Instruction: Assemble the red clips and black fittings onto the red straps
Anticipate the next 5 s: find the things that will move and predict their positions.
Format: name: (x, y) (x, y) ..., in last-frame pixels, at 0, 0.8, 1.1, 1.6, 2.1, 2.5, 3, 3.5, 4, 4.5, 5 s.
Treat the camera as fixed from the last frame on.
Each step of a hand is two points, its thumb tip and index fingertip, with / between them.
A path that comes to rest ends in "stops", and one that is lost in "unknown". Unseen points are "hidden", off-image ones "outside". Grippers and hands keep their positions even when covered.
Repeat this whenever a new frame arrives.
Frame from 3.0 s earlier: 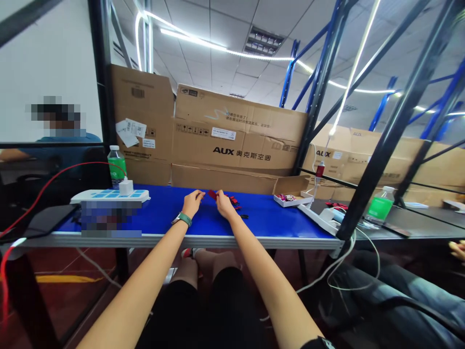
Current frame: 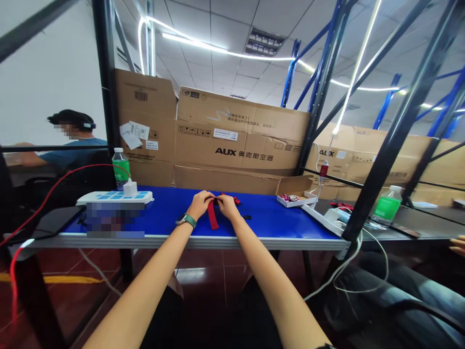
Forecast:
red strap: (212, 214) (220, 214) (222, 220) (208, 205) (226, 210) (184, 212) (181, 213) (183, 212) (182, 212) (184, 213) (225, 208)
black buckle fitting: (248, 217) (248, 217) (248, 217) (248, 217) (245, 214) (227, 199) (227, 199) (220, 205) (220, 205) (219, 206) hidden
black buckle fitting: (216, 198) (214, 203) (213, 205) (210, 209) (198, 210) (187, 211) (187, 211) hidden hidden hidden hidden
left hand: (212, 198)/(215, 199) (213, 200)/(214, 200) (204, 195)/(208, 195) (198, 199)/(203, 196) (221, 211)/(220, 213) (222, 213)/(223, 212) (217, 210)/(218, 208) (216, 208)/(218, 207) (217, 207)/(219, 202) (222, 213)/(221, 208) (221, 211)/(219, 204)
right hand: (218, 200)/(213, 201) (215, 196)/(215, 196) (214, 199)/(217, 194) (209, 211)/(206, 203) (249, 219)/(244, 215) (229, 203)/(229, 200) (228, 200)/(229, 198) (221, 207)/(222, 205) (222, 206)/(222, 206) (223, 209)/(222, 209) (233, 202)/(232, 200)

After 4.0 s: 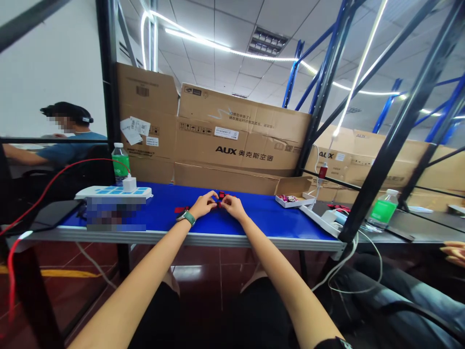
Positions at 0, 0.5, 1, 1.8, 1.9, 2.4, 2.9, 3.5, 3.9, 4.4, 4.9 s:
red strap: (182, 209) (183, 210) (224, 206) (218, 204) (219, 204) (220, 202) (220, 200) (219, 203) stops
right hand: (221, 204)/(222, 204) (222, 207)/(221, 207) (232, 201)/(232, 198) (221, 201)/(218, 200) (221, 202)/(220, 201) (222, 204)/(219, 205) (221, 201)/(221, 203) (221, 202)/(222, 203) (222, 202)/(222, 204) (223, 200)/(220, 200) (225, 198)/(224, 197)

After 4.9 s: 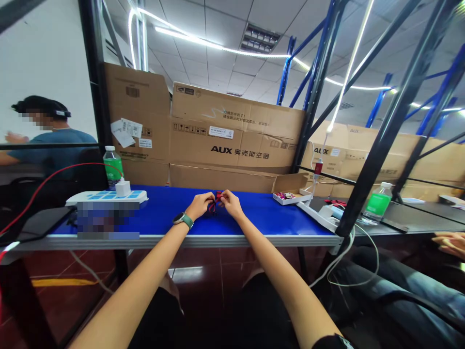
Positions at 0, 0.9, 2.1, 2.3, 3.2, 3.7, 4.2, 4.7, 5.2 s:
left hand: (212, 201)/(216, 203) (216, 202)/(213, 200) (215, 202)/(215, 198) (215, 204)/(217, 199) (214, 202)/(216, 200) (213, 202)/(216, 203) (209, 199)/(213, 200) (214, 202)/(214, 203) (197, 201)/(201, 197)
right hand: (221, 199)/(220, 198) (217, 199)/(217, 197) (215, 200)/(217, 201) (216, 202)/(217, 203) (218, 198)/(221, 196) (214, 202)/(217, 198) (216, 199)/(218, 196) (216, 200)/(216, 195) (210, 215)/(208, 203)

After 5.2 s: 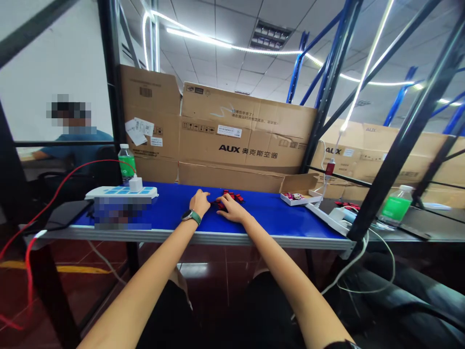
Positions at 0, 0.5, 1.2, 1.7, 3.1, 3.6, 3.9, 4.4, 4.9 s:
red strap: (219, 205) (218, 204) (218, 195) (218, 195) (222, 198) (219, 201) (219, 199) (218, 201) (224, 205)
left hand: (206, 199)/(210, 195) (214, 203)/(217, 202) (209, 204)/(207, 197) (208, 204)/(207, 198) (218, 205)/(218, 203) (219, 205)/(222, 199) (220, 203)/(222, 198) (220, 205)/(220, 201) (214, 204)/(217, 198)
right hand: (218, 212)/(216, 201) (220, 210)/(217, 204) (249, 204)/(253, 200) (251, 203)/(253, 197) (226, 197)/(225, 198) (224, 199)/(224, 201) (227, 195)/(226, 198) (227, 197)/(226, 199) (235, 196)/(237, 188)

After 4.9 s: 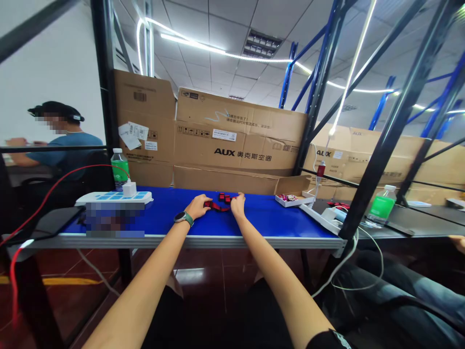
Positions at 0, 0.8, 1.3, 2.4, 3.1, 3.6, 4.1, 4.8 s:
red strap: (219, 207) (211, 203) (200, 201) (194, 222) (193, 206) stops
red strap: (222, 197) hidden hidden hidden (216, 202) stops
left hand: (210, 207)/(213, 201) (208, 203)/(211, 200) (187, 198)/(186, 191) (193, 203)/(191, 201) (210, 205)/(215, 196) (210, 206)/(213, 201) (208, 203)/(211, 200) (203, 203)/(201, 197)
right hand: (231, 199)/(232, 190) (212, 208)/(214, 204) (215, 210)/(217, 206) (215, 205)/(215, 203) (224, 199)/(218, 193) (218, 202)/(215, 203) (217, 199)/(216, 202) (227, 202)/(224, 190)

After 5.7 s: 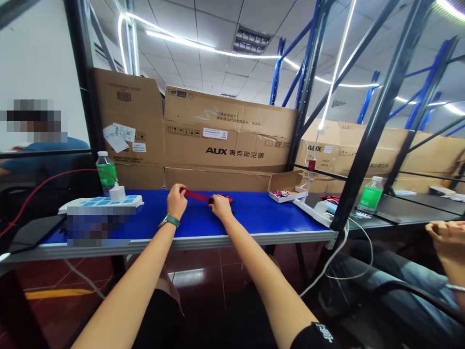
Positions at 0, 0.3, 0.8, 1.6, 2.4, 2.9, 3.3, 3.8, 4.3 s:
red strap: (198, 197) (196, 193) (191, 187) (188, 218) (198, 225) (198, 225) (198, 225) (186, 218) hidden
red strap: hidden hidden (222, 199) hidden (207, 201) (210, 201) (211, 202) (209, 196) (208, 201)
left hand: (184, 192)/(187, 189) (177, 188)/(176, 183) (182, 173)/(181, 170) (193, 204)/(189, 205) (199, 203)/(199, 203) (202, 203)/(202, 202) (212, 211)/(207, 209) (196, 205)/(194, 197) (207, 204)/(210, 199)
right hand: (211, 205)/(211, 201) (216, 203)/(214, 200) (228, 204)/(228, 201) (211, 204)/(212, 203) (216, 202)/(213, 201) (222, 202)/(219, 200) (220, 203)/(220, 202) (218, 198)/(219, 198) (214, 199)/(213, 200)

